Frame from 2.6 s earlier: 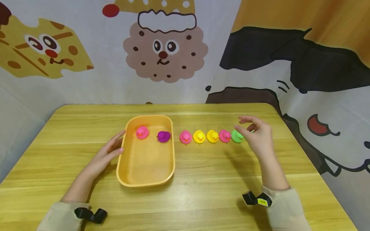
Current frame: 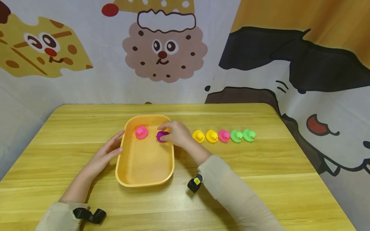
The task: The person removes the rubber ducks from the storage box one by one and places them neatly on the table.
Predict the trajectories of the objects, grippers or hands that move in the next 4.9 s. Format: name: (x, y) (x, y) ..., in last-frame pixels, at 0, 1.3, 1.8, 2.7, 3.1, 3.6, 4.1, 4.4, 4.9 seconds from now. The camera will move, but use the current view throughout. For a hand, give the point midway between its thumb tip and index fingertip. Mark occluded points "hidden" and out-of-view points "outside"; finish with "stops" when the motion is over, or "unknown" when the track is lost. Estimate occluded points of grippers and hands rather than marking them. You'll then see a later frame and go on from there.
purple rubber duck: (162, 137) (162, 135) (163, 130) (173, 128) (184, 127) (197, 128) (212, 128) (221, 127) (237, 127)
right hand: (159, 134) (159, 133) (160, 129) (173, 127) (185, 127) (199, 128) (214, 129) (225, 128) (240, 128)

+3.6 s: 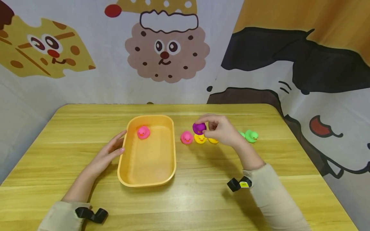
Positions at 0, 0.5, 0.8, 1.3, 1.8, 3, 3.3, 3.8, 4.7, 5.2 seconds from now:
purple rubber duck: (199, 128) (214, 128) (223, 128) (240, 128) (254, 130) (266, 132) (265, 135) stops
right hand: (201, 129) (217, 130) (227, 129) (243, 129) (257, 130) (270, 132) (269, 134) (268, 135) (269, 132) (262, 124)

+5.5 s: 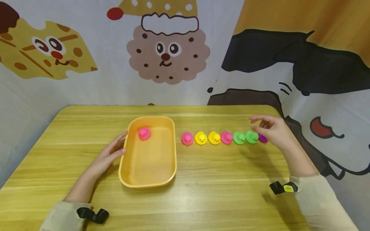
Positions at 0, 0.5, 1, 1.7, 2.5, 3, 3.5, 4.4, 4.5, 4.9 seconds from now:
right hand: (253, 124) (231, 126) (205, 130) (171, 139) (149, 136) (142, 134) stops

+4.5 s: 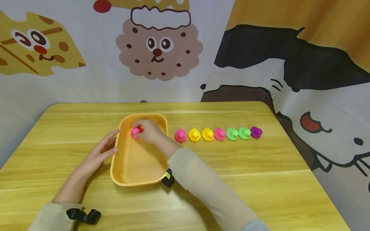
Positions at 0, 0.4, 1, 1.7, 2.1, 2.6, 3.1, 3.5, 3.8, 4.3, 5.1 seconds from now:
pink rubber duck: (137, 132) (137, 132) (137, 129) (145, 124) (153, 122) (173, 120) (195, 119) (207, 119) (218, 122) (237, 123) (259, 124)
right hand: (133, 132) (133, 132) (133, 129) (143, 123) (151, 121) (173, 120) (199, 119) (211, 120) (222, 123) (242, 123) (264, 122)

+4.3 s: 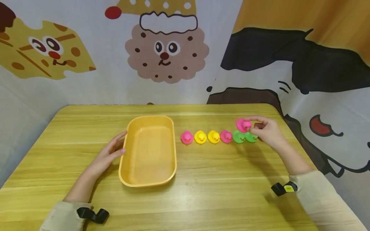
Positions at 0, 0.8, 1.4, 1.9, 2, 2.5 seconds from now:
pink rubber duck: (243, 125) (266, 126) (276, 129) (277, 132) (277, 133) hidden
right hand: (248, 125) (271, 124) (281, 127) (281, 131) (281, 132) unknown

